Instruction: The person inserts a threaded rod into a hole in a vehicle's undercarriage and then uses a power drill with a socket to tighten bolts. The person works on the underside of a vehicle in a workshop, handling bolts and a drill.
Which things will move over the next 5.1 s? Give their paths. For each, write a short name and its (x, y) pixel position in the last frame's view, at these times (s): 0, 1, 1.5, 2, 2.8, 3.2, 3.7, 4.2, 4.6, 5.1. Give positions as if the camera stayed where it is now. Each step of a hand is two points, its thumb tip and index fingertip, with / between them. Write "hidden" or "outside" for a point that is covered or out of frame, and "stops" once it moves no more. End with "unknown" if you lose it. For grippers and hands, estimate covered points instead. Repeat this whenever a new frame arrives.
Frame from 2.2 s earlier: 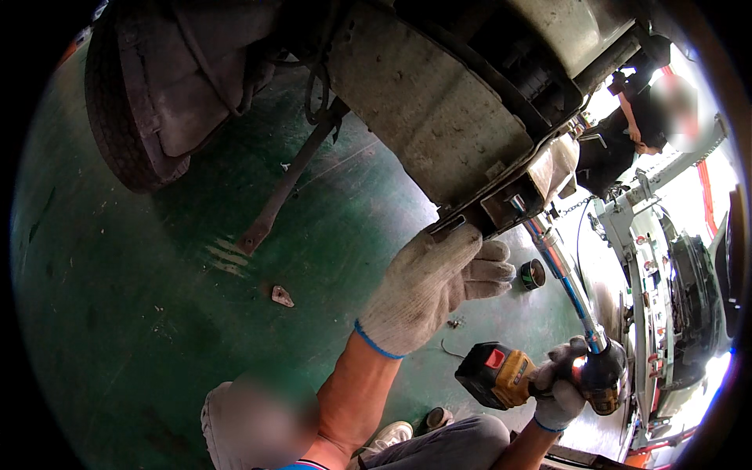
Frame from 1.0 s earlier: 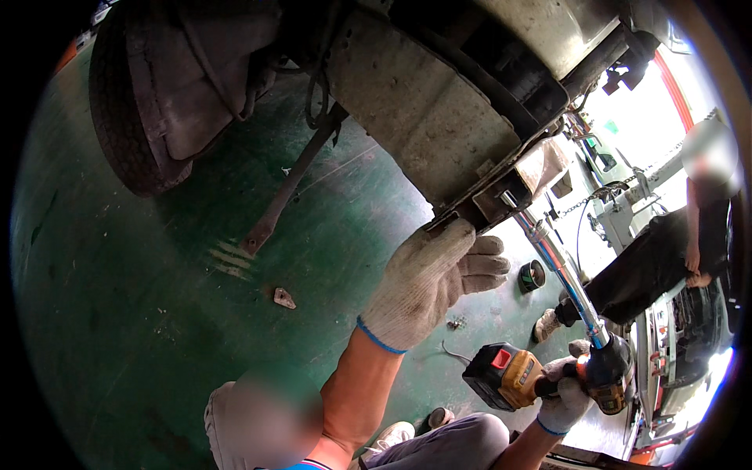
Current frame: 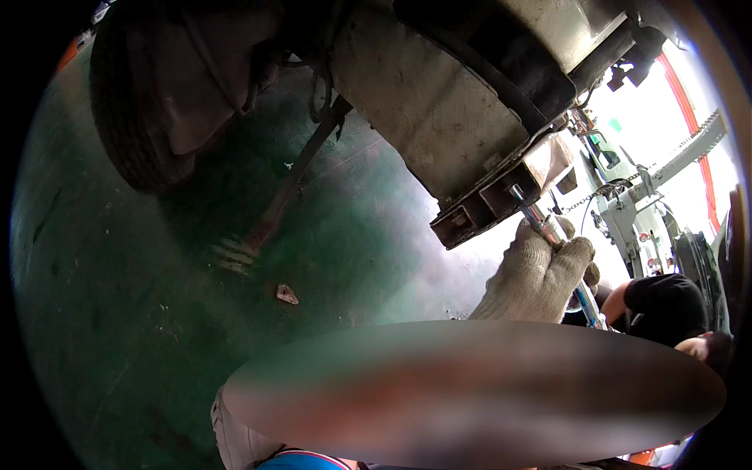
yellow and black cordless impact driver with socket extension: (584, 301) (579, 356) (586, 357) (589, 359) stops
left hand: (583, 251)/(581, 247) (570, 240)/(558, 240) (573, 241)/(573, 230) (583, 239)/(579, 241) (585, 243)/(570, 225) (582, 244)/(567, 226) (587, 262)/(581, 249) (589, 253)/(592, 271) (536, 267)/(549, 260) (492, 316)/(515, 321)
right hand: (564, 375)/(573, 339) (562, 376)/(562, 348) (557, 376)/(561, 356) (559, 378)/(567, 349) (555, 375)/(564, 356) (556, 379)/(564, 356) (578, 361)/(557, 341) (550, 366)/(582, 317) (564, 367)/(565, 346) (577, 363)/(569, 347)

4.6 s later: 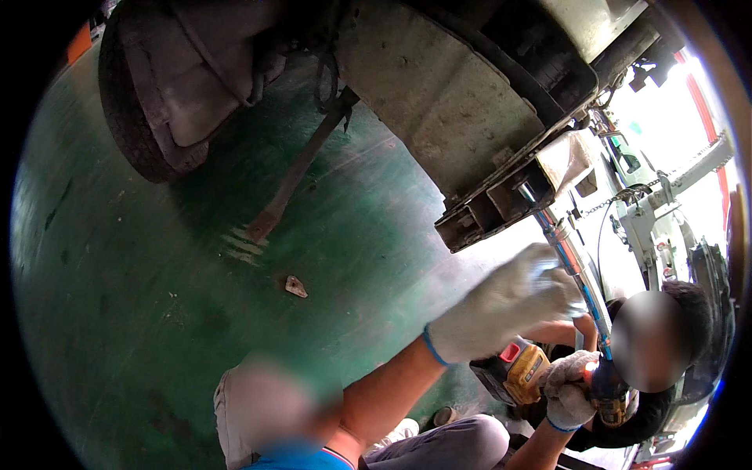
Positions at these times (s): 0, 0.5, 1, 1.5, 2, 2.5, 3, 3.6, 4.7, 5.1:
yellow and black cordless impact driver with socket extension: (598, 381) (602, 376) (597, 377) (595, 375) (597, 373) (595, 371) (593, 377) (574, 370) (476, 360) (525, 366)
left hand: (552, 272)/(567, 265) (503, 320)/(527, 327) (504, 312)/(525, 323) (492, 308)/(522, 324) (494, 313)/(517, 331) (496, 313)/(517, 329) (549, 227)/(574, 218) (564, 259)/(575, 251) (442, 285)/(441, 286) (517, 286)/(515, 273)
right hand: (574, 381)/(577, 357) (587, 378)/(581, 359) (554, 385)/(570, 372) (603, 364)/(577, 352) (567, 394)/(569, 366) (568, 376)/(563, 364) (560, 388)/(568, 349) (563, 380)/(550, 355) (463, 377)/(454, 357) (489, 369)/(500, 358)

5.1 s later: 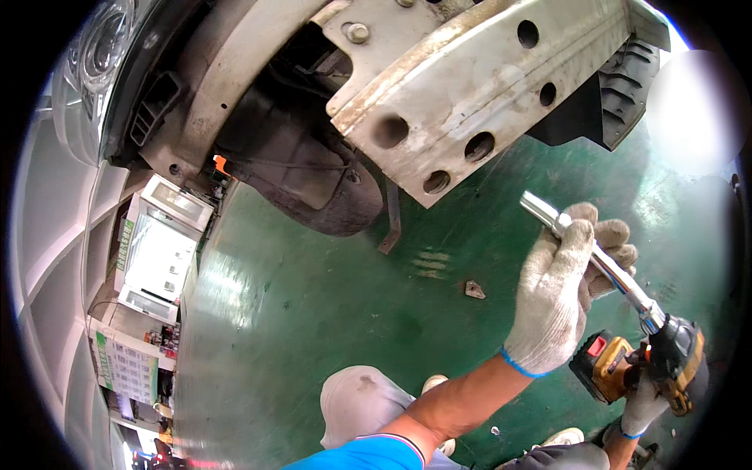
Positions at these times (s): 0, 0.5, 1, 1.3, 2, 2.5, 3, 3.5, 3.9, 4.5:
yellow and black cordless impact driver with socket extension: (664, 356) (652, 393) (559, 417) (526, 389) (583, 398) (557, 369) (497, 396) (548, 383) (576, 364) (592, 381)
left hand: (572, 225)/(586, 208) (445, 122)/(497, 106) (417, 115)/(480, 79) (415, 122)/(476, 85) (411, 112)/(473, 90) (406, 131)/(462, 113) (420, 125)/(468, 110) (427, 123)/(482, 104) (427, 131)/(485, 119) (451, 144)/(495, 130)
right hand: (645, 362)/(661, 344) (682, 340)/(694, 311) (703, 346)/(704, 313) (678, 349)/(676, 336) unknown

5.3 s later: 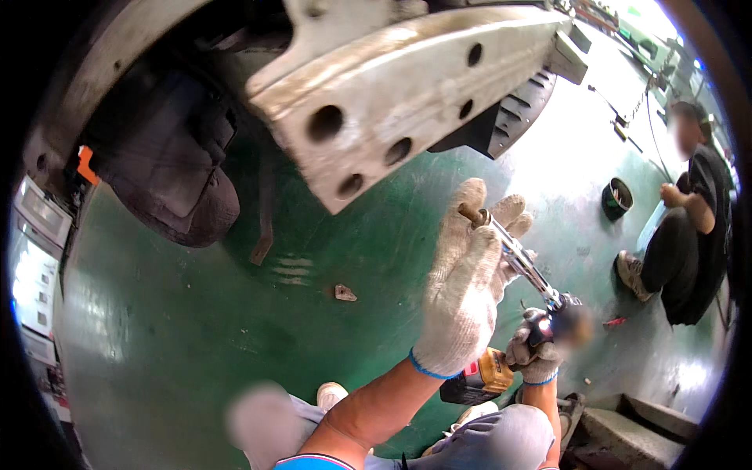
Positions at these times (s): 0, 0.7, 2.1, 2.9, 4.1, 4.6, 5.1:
yellow and black cordless impact driver with socket extension: (552, 324) (515, 341) stops
rusty bolt with washer: (469, 213) hidden hidden (490, 320) (566, 265) stops
short hex bolt: hidden hidden hidden (600, 248) (585, 239) (575, 245) (544, 262)
left hand: (484, 229)/(477, 186) (430, 229)/(434, 221) (503, 290)/(509, 282) (505, 317)/(507, 304) (253, 328)/(248, 321) (326, 326)/(318, 320) (472, 306)/(481, 286)
right hand: (550, 352)/(538, 310) (509, 364)/(491, 340) (508, 320)/(522, 301) (510, 326)/(514, 314) (584, 245)/(587, 237) (579, 248)/(581, 244) (498, 300)/(491, 286)

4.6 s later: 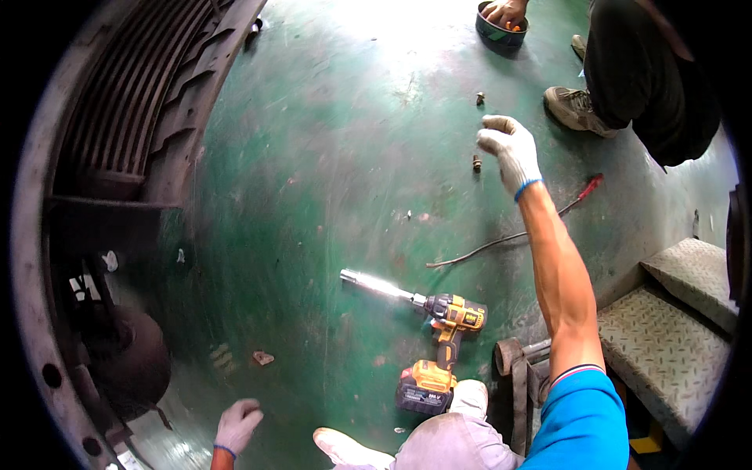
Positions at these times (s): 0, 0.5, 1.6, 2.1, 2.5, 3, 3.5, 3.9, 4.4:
yellow and black cordless impact driver with socket extension: (450, 317) (450, 317) (450, 317) (450, 317) (452, 320) (456, 319) (438, 369) (402, 424) (412, 430)
short hex bolt: (452, 169) (264, 443) (274, 463) (225, 458) (191, 461) (221, 467) (238, 436) (226, 430) hidden
left hand: (258, 415)/(254, 407) (318, 388)/(309, 364) (313, 403)/(308, 382) (272, 400)/(270, 394) (225, 402)/(227, 393) (252, 401)/(253, 393) (249, 376)/(250, 365) (224, 363)/(233, 358) (201, 384)/(208, 369)
right hand: (482, 131)/(484, 121) (336, 379)/(324, 354) (325, 385)/(322, 388) (477, 324)/(480, 318) (461, 313)/(459, 316) (461, 308)/(456, 312) (443, 361)/(433, 339) (428, 395)/(421, 362) (444, 409)/(429, 371)

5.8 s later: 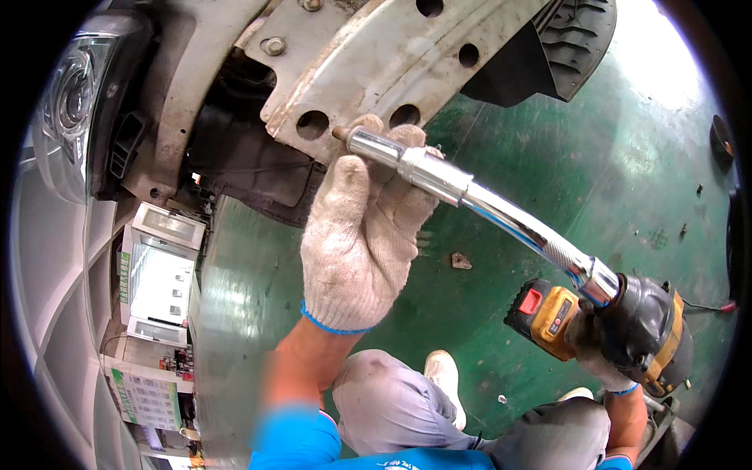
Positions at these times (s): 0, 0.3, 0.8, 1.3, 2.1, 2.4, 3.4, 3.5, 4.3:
yellow and black cordless impact driver with socket extension: (623, 320) (616, 307) (620, 296) (647, 291) (701, 319) (700, 303) (686, 333) (682, 331) (677, 336)
short hex bolt: (340, 133) (317, 127) hidden hidden hidden hidden hidden hidden hidden
left hand: (332, 165)/(373, 124) (336, 162)/(384, 120) (313, 159)/(370, 114) (330, 142)/(381, 114) (428, 117)/(476, 81) (429, 115)/(478, 79) (417, 126)/(467, 77) (419, 125)/(471, 80) (407, 125)/(463, 72)
right hand: (576, 336)/(587, 301) (563, 328)/(577, 282) (577, 318)/(593, 264) (621, 308)/(633, 257) (662, 363)/(695, 269) (663, 356)/(710, 262) (651, 345)/(685, 296) (632, 349)/(669, 302) (631, 339)/(677, 282)

